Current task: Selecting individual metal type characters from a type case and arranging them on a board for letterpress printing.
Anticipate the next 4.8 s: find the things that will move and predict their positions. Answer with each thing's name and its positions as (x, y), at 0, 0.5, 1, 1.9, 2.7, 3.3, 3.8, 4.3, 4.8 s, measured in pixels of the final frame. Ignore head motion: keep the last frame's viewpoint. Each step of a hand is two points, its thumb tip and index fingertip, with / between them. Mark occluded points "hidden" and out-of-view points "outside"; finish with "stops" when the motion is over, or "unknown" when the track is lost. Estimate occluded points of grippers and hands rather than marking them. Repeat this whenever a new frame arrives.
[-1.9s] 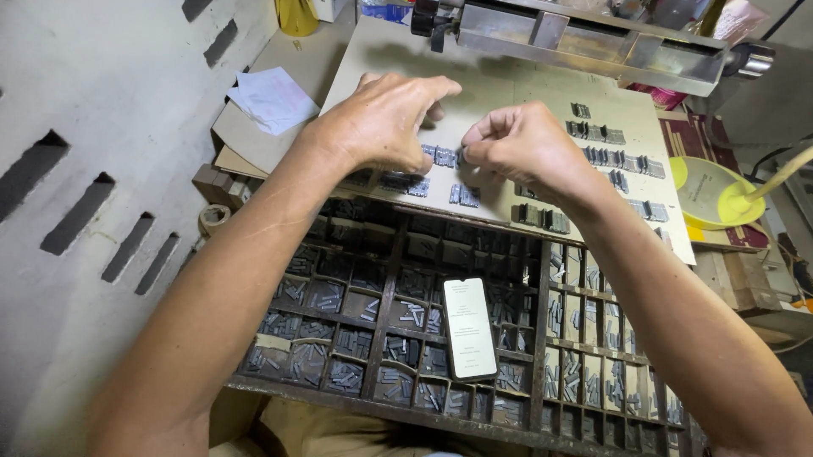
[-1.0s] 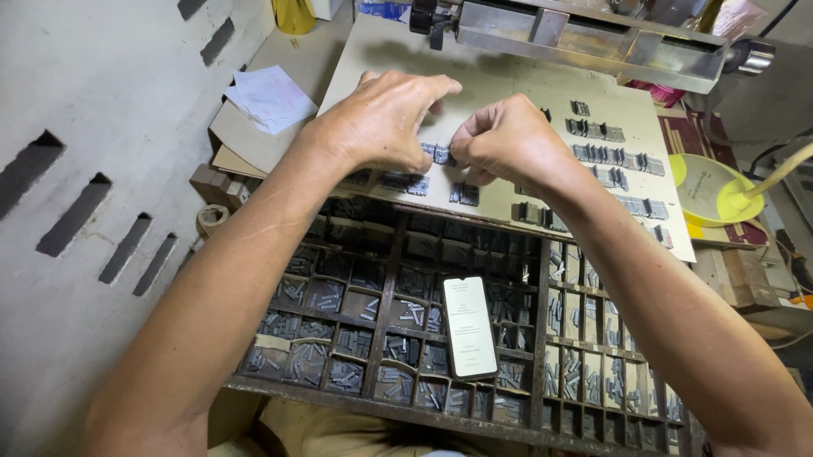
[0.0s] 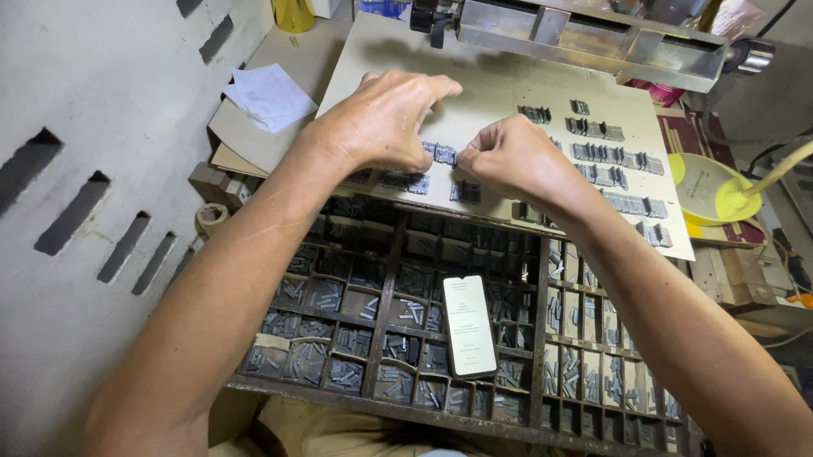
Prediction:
flat metal spacer: (457, 159) (481, 147) (474, 153) hidden hidden hidden hidden hidden hidden
left hand: (418, 163)/(457, 88) (415, 163)/(455, 89) (420, 163)/(455, 88) (414, 160)/(443, 122) (388, 175)/(390, 145) (288, 328)/(296, 308) (344, 267)/(353, 258) (374, 303)/(372, 297) (364, 305)/(362, 303)
right hand: (457, 165)/(461, 179) (498, 137)/(494, 151) (475, 163)/(477, 169) (448, 173)/(440, 136) (523, 187)/(516, 175) (507, 333)/(480, 319) (526, 356)/(514, 338) (562, 391)/(561, 378) (565, 394)/(565, 381)

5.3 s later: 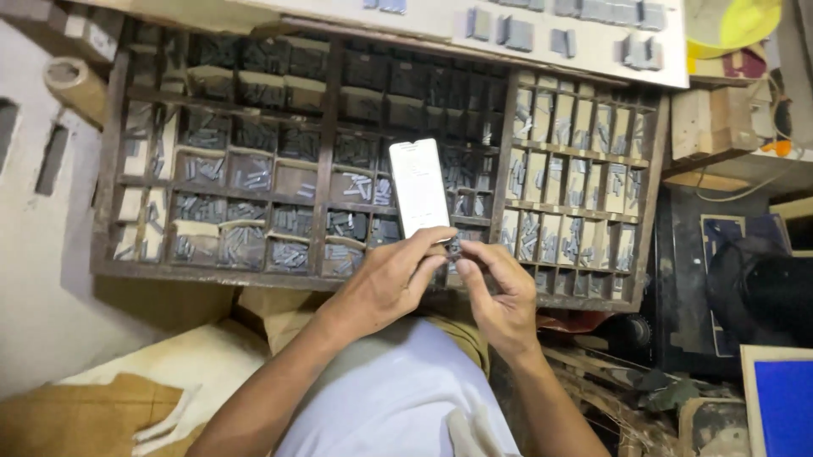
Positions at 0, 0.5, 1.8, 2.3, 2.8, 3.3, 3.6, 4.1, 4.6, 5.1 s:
small bunch of metal type: (453, 246) (465, 255) (468, 252) (476, 257) (479, 294) hidden hidden hidden hidden hidden
left hand: (440, 259)/(456, 235) (443, 260)/(477, 241) (409, 269)/(425, 264) (429, 267)/(442, 263) (478, 291)/(484, 265) (445, 272)/(454, 259) (454, 276)/(459, 263) (443, 264)/(442, 237) (439, 260)/(434, 230) (435, 257)/(437, 246)
right hand: (460, 258)/(457, 242) (468, 256)/(463, 254) (480, 248)/(475, 237) (488, 263)/(485, 253) (476, 290)/(469, 291) (610, 229)/(600, 224) (616, 177)/(610, 172) (622, 139)/(624, 125) (609, 130)/(610, 130) (605, 147)/(602, 143)

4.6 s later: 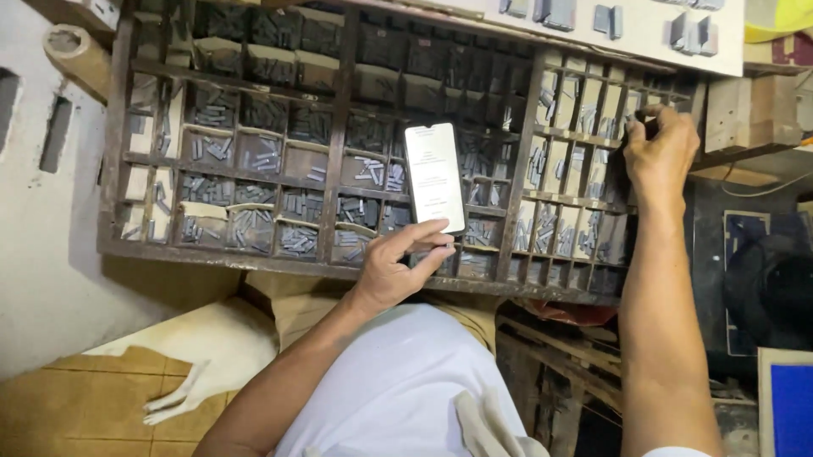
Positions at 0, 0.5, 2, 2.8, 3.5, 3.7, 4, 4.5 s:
left hand: (450, 253)/(446, 223) (446, 250)/(449, 240) (471, 288)/(491, 280) (519, 274)/(541, 279) (538, 318)/(555, 286) (518, 312)/(544, 290) (434, 257)/(436, 243) (459, 283)/(472, 267)
right hand: (635, 120)/(635, 120) (631, 139)/(628, 135) (611, 257)/(610, 245) (606, 291)/(613, 271) (535, 313)/(528, 304) (525, 308)/(516, 287) (590, 247)/(586, 234) (469, 279)/(466, 274)

